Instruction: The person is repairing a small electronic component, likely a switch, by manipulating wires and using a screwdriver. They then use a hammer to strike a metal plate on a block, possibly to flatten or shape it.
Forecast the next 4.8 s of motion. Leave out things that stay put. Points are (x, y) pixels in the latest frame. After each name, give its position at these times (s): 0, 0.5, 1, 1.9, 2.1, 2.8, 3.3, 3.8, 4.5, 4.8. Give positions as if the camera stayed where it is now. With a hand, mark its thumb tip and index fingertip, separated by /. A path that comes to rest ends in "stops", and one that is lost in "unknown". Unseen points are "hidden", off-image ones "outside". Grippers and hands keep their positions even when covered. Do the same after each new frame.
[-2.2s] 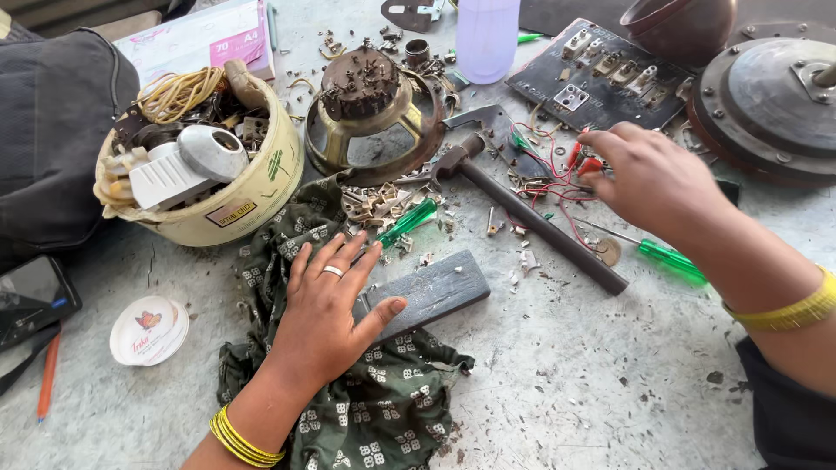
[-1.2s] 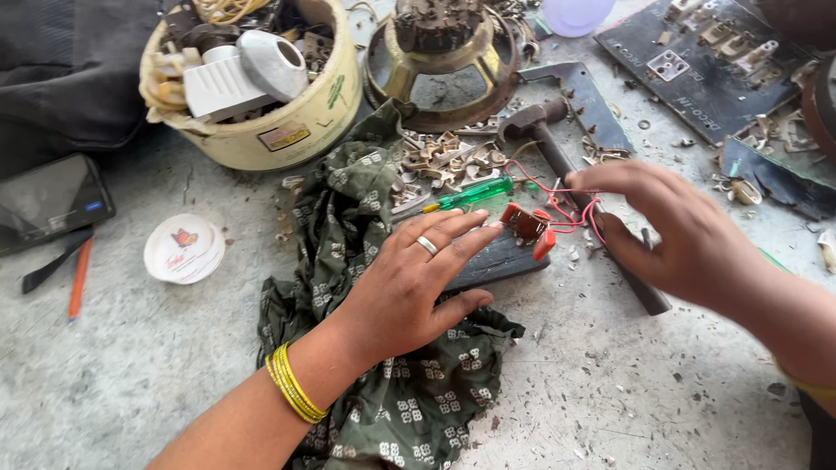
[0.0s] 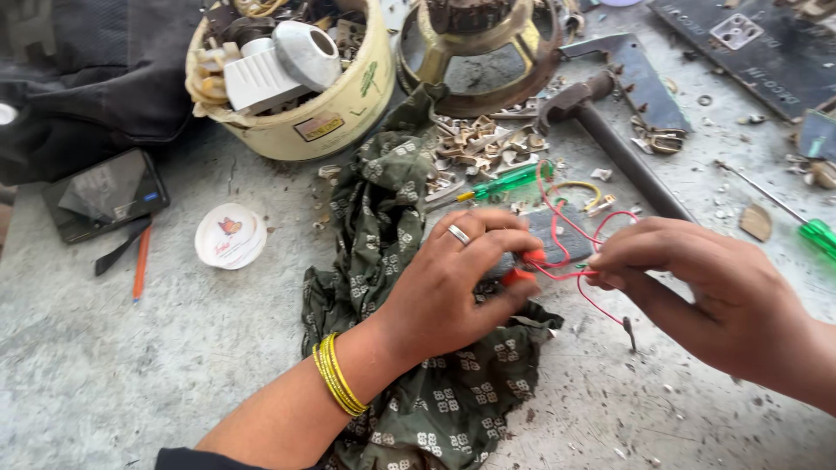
small circuit board with orange capacitors and red wires: (522, 269) (518, 291) (519, 295) (527, 312) (527, 319) (548, 335) (583, 369) (567, 345) (555, 301) (566, 286)
left hand: (531, 290)/(529, 248) (537, 312)/(538, 274) (549, 325)/(535, 277) (548, 360)/(546, 296) (537, 373)/(553, 298) (547, 376)/(570, 313) (587, 400)/(593, 361) (576, 380)/(588, 340) (562, 318)/(567, 289) (558, 313)/(573, 279)
right hand: (615, 286)/(605, 262) (583, 305)/(596, 284) (606, 299)/(611, 278) (632, 319)/(652, 304) (626, 337)/(659, 323) (704, 327)/(729, 357) (700, 297)/(723, 360) (700, 269)/(712, 330) (578, 348)/(589, 281) (596, 308)/(592, 285)

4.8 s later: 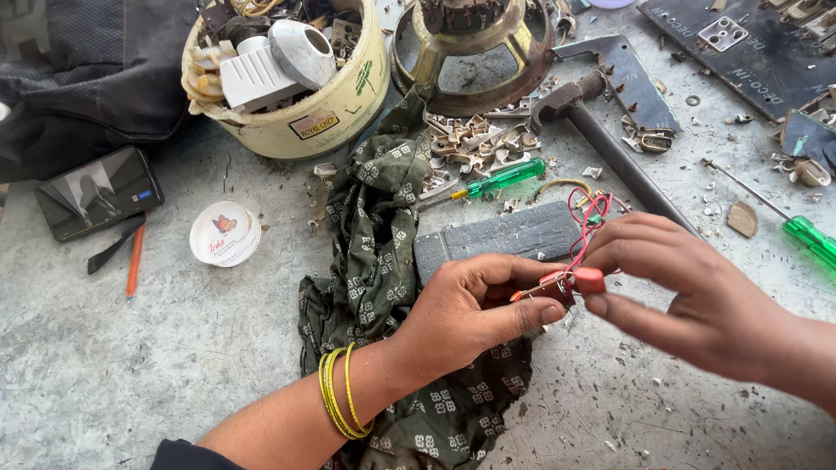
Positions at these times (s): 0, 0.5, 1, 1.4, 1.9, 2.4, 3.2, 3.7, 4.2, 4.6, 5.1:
small circuit board with orange capacitors and red wires: (562, 286) (559, 287) (558, 298) (558, 299) (557, 309) (543, 314) (545, 311) (537, 285) (540, 291) (541, 270) (537, 268)
green-handled screwdriver with bare steel shaft: (789, 222) (789, 222) (789, 222) (789, 222) (789, 222) (773, 197) (651, 298) (635, 298) (641, 299) (633, 293) (630, 284)
left hand: (554, 313)/(569, 279) (539, 302)/(562, 273) (541, 307)/(566, 283) (543, 311)/(567, 278) (538, 307)/(567, 282) (534, 309)/(551, 285) (532, 303)/(551, 285) (516, 277)/(538, 257) (527, 284)/(546, 264) (521, 271)/(546, 237) (516, 273)/(540, 241)
right hand: (592, 308)/(588, 286) (596, 319)/(579, 278) (613, 304)/(611, 265) (595, 333)/(592, 305) (605, 324)/(589, 291) (758, 183)/(753, 151) (667, 346)/(607, 289) (660, 351)/(605, 285) (664, 339)/(609, 288) (648, 352)/(601, 278) (630, 314)/(587, 268)

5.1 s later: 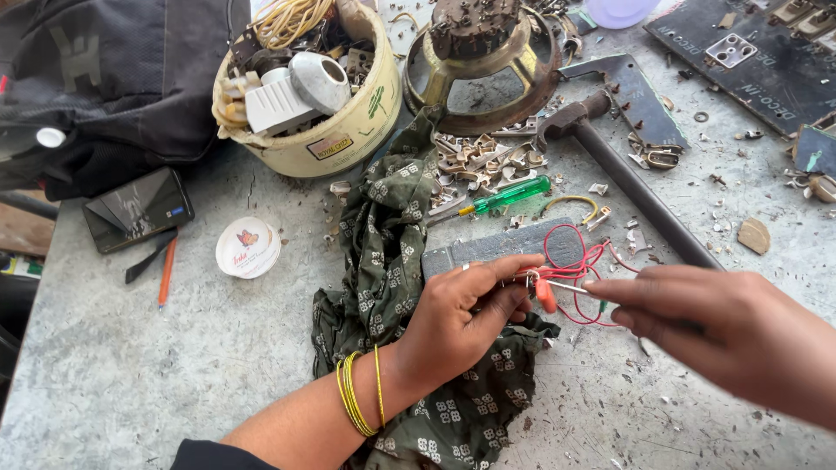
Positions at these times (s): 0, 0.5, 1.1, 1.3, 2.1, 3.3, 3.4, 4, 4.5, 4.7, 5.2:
small circuit board with orange capacitors and red wires: (536, 285) (530, 279) (534, 284) (531, 284) (560, 355) (520, 310) (569, 326) (514, 325) (520, 342) (517, 318) (513, 301)
green-handled screwdriver with bare steel shaft: (634, 302) (637, 290) (626, 289) (633, 283) hidden (713, 167) stops
left hand: (515, 289)/(538, 258) (516, 287)/(538, 265) (513, 291)/(546, 265) (518, 291)/(541, 262) (531, 329)/(566, 320) (494, 300)/(519, 293) unknown
right hand: (634, 331)/(591, 284) (628, 310)/(618, 286) (624, 301)/(623, 288) (632, 296)/(636, 275) (700, 320)/(641, 306) (600, 343)/(575, 319) (604, 345)/(585, 324) (609, 369)/(586, 343) (606, 373)/(577, 342) (605, 357)/(566, 317) (608, 349)/(564, 298)

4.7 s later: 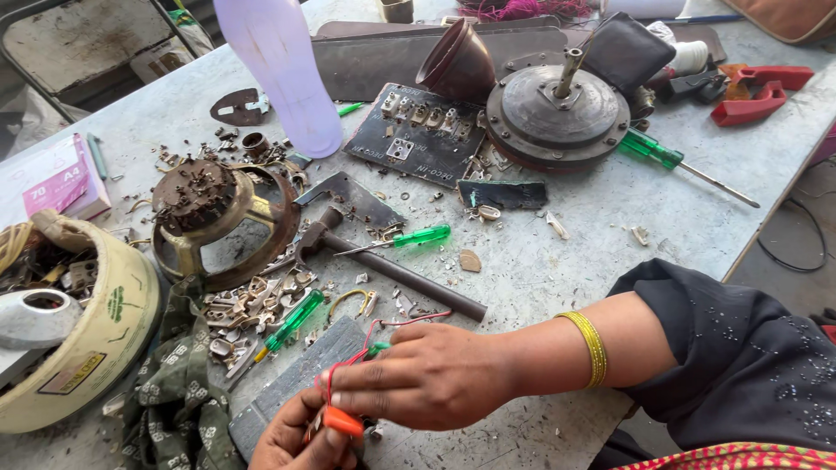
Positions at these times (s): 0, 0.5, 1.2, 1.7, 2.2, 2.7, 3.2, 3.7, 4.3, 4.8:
small circuit board with orange capacitors and red wires: (334, 424) (321, 412) (325, 415) (334, 417) (341, 424) (351, 430) (349, 429) (375, 448) (372, 448) (357, 447)
left hand: (336, 428)/(339, 396) (318, 421)/(329, 382) (328, 423)/(329, 407) (337, 424)/(334, 396) (330, 424)/(339, 400) (345, 441)/(340, 419) (351, 437)/(356, 414) (367, 457)/(384, 436) (364, 452)/(382, 436) (361, 453)/(375, 414)
right hand: (391, 417)/(341, 406) (396, 406)/(334, 391) (390, 409)/(337, 404) (382, 424)/(334, 399) (378, 431)/(347, 402) (380, 439)/(353, 413) (391, 433)/(361, 411) outside/(400, 432) outside/(437, 425) (394, 447)/(421, 416)

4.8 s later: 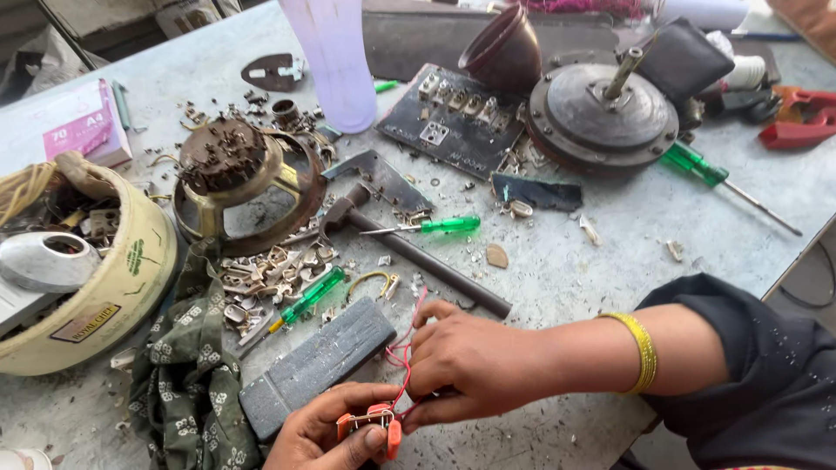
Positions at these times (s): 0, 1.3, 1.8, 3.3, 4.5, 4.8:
small circuit board with orange capacitors and red wires: (374, 426) (407, 462) (415, 465) (368, 408) (381, 397) (381, 390)
left hand: (374, 432)/(388, 396) outside/(415, 430) outside/(417, 434) (374, 409)/(391, 385) (386, 419)/(395, 365) (381, 410)/(392, 363)
right hand: (417, 431)/(445, 403) (437, 362)/(468, 392) (462, 357)/(493, 389) (411, 445)/(390, 421) (402, 414)/(376, 384) (406, 398)/(383, 371)

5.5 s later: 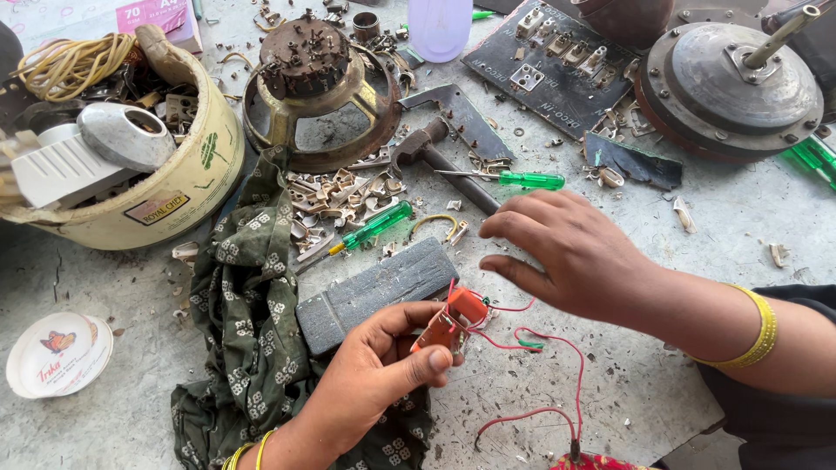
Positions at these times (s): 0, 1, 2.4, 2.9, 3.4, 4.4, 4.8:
small circuit board with orange capacitors and red wires: (449, 325) (435, 302) (426, 288) (405, 277) (407, 277) (404, 295) (430, 312)
green-handled screwdriver with bare steel shaft: (500, 178) (500, 178) (502, 174) (503, 253) (507, 257) (503, 214) (492, 199)
left hand: (440, 351)/(449, 311) (424, 336)/(433, 282) (401, 311)/(422, 264) (404, 308)/(401, 251) (402, 304)/(404, 254) (398, 305)/(408, 281) (429, 330)/(433, 293)
right hand: (488, 272)/(487, 238) (493, 288)/(490, 270) (526, 186)/(518, 165) (537, 267)/(508, 237) (529, 272)/(508, 245) (497, 253)/(480, 227) (478, 308)/(450, 275)

